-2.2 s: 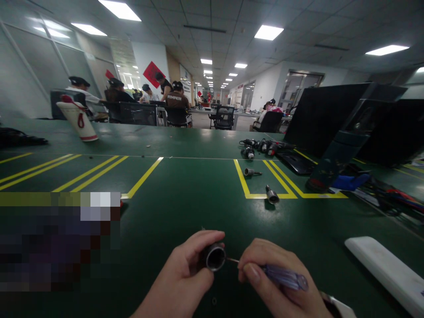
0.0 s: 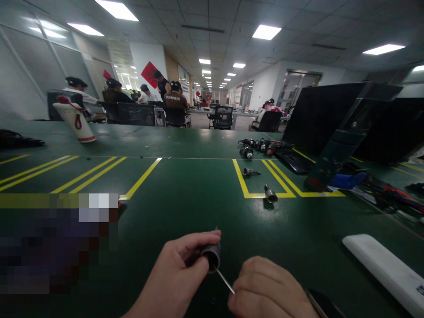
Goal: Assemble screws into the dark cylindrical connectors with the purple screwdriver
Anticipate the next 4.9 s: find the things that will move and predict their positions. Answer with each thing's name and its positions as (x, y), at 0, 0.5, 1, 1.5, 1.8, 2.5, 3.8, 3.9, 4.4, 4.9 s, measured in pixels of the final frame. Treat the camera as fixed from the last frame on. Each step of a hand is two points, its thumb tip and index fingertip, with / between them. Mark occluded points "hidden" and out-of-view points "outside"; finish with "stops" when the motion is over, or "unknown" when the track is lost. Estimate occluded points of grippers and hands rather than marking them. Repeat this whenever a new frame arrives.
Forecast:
purple screwdriver: hidden (278, 290) (249, 283) (276, 277) (253, 295) (242, 283) (245, 196) (239, 191) (273, 169) (281, 171)
dark cylindrical connector: (211, 257) (206, 249) (206, 247) (207, 247) (211, 251) (209, 257) (195, 190) (196, 185) (240, 202) (268, 197)
dark cylindrical connector: (270, 194) (270, 194) (270, 194) (270, 194) (270, 194) (270, 194) (270, 194) (270, 194) (270, 194) (276, 183)
left hand: (215, 253)/(226, 239) (213, 243)/(220, 230) (212, 248)/(217, 229) (212, 248)/(218, 226) (215, 249)/(222, 230) (212, 248)/(223, 237) (205, 191)/(203, 183) (207, 188)/(204, 183) (244, 214)/(246, 204) (260, 207)/(260, 187)

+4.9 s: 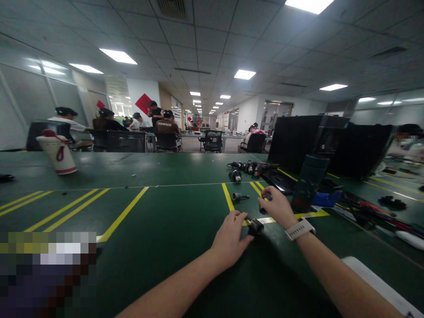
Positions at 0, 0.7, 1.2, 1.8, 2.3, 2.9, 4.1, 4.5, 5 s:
purple screwdriver: (267, 197) (234, 227) (222, 263) (224, 260) (223, 251) (226, 251) (227, 259) (228, 252) (227, 252)
dark cylindrical connector: (255, 227) (236, 200) stops
dark cylindrical connector: (264, 209) (185, 244) (188, 247) (189, 248) (188, 249) (190, 251) (191, 252) (190, 251) (188, 250)
left hand: (250, 238)/(249, 215) (199, 245)/(198, 241) (199, 247)/(194, 250) (200, 248)/(195, 251) (200, 251)/(196, 253) (201, 253)/(197, 255) (202, 255)/(197, 258) (204, 253)/(198, 255) (205, 252)/(198, 252)
right hand: (256, 196)/(259, 194) (229, 216)/(226, 231) (208, 262)/(208, 270) (208, 256)/(211, 266) (212, 248)/(216, 256) (213, 250)/(217, 258) (209, 257)/(214, 266) (214, 249)/(218, 258) (214, 249)/(216, 258)

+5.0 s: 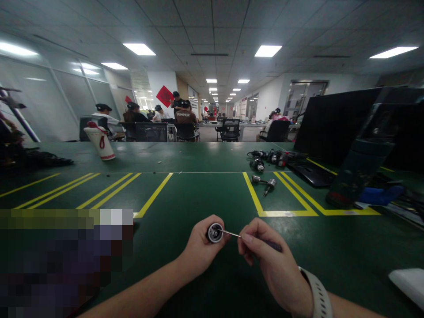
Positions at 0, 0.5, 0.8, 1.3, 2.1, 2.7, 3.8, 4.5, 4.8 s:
purple screwdriver: (257, 240) (256, 247) (256, 251) (257, 240) (260, 247) (256, 241) (261, 240) (260, 240) (264, 250)
dark cylindrical connector: (215, 232) (214, 232) (215, 233) (217, 238) (216, 236) (217, 237) (220, 240) stops
left hand: (231, 236)/(224, 236) (229, 236)/(222, 235) (227, 236)/(221, 237) (228, 240)/(224, 242) (229, 240)/(224, 241) (230, 242)/(224, 243) (230, 244)/(226, 245) stops
right hand: (242, 236)/(245, 245) (239, 242)/(240, 251) (239, 246)/(242, 258) (243, 235)/(248, 245) (244, 242)/(248, 251) (243, 235)/(249, 245) (245, 235)/(251, 247) (245, 235)/(251, 244) (245, 244)/(251, 257)

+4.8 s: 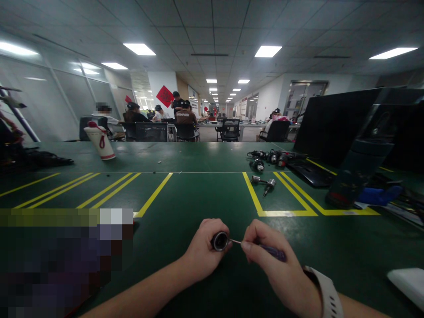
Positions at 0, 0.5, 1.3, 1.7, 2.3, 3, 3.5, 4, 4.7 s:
purple screwdriver: (263, 249) (261, 240) (261, 240) (262, 245) (241, 251) (290, 198) (277, 175) (268, 190) (243, 239)
dark cylindrical connector: (270, 185) (270, 185) (270, 185) (270, 185) (225, 243) (269, 185) (269, 185) (256, 198) (221, 230)
dark cylindrical connector: (220, 241) (219, 241) (214, 232) (208, 224) (252, 210) (286, 199) stops
left hand: (229, 245)/(225, 246) (231, 245)/(226, 245) (231, 240)/(224, 237) (226, 231)/(220, 227) (231, 259)/(239, 232) (228, 249)/(231, 217) (229, 250)/(233, 219) (229, 252)/(235, 221) (226, 241)/(230, 216)
right hand: (244, 244)/(250, 257) (245, 237)/(251, 246) (246, 235)/(250, 244) (244, 239)/(247, 252) (232, 257)/(226, 254) (289, 203)/(285, 198) (275, 177)/(278, 173) unknown

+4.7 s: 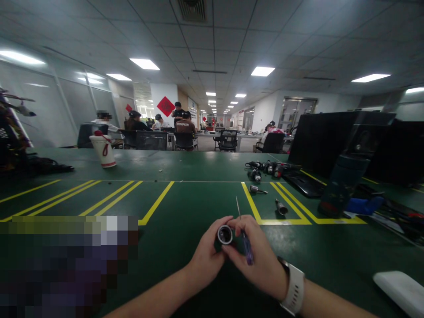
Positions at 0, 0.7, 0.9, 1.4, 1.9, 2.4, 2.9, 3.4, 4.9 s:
purple screwdriver: (246, 242) (250, 249) (250, 247) (251, 244) (252, 246) (251, 246) (251, 244) (251, 245) (256, 245)
dark cylindrical connector: (225, 235) (215, 236) (215, 236) (215, 236) (216, 237) (215, 235) (216, 237) (216, 237) (220, 242)
left hand: (230, 246)/(234, 222) (228, 238)/(220, 240) (228, 237)/(220, 241) (229, 239)/(221, 241) (232, 239)/(223, 241) (231, 238)/(222, 240) (230, 240)/(222, 240) (229, 239)/(223, 240) (230, 245)/(226, 246)
right hand: (232, 244)/(236, 240) (237, 250)/(237, 252) (238, 248)/(238, 250) (238, 245)/(239, 247) (239, 245)/(240, 248) (238, 243)/(238, 247) (239, 244)/(238, 247) (239, 245)/(239, 247) (245, 248)/(245, 252)

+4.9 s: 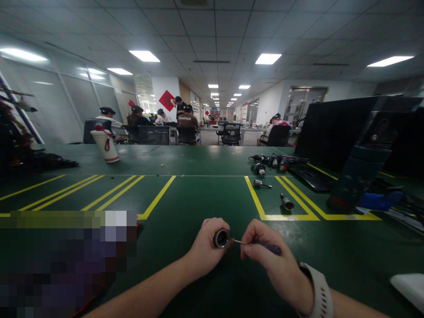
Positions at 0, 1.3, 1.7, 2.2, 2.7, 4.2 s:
purple screwdriver: (259, 245) (258, 233) (257, 240) (259, 235) (257, 234) (270, 194)
left hand: (231, 242)/(227, 242) (230, 240)/(229, 240) (231, 242)/(228, 242) (231, 241)/(229, 240) (231, 241)/(228, 240) (228, 241)/(230, 209)
right hand: (246, 247)/(247, 251) (246, 236)/(248, 238) (244, 242)/(245, 247) (247, 238)/(247, 241) (248, 236)/(250, 238) (271, 205)/(263, 204)

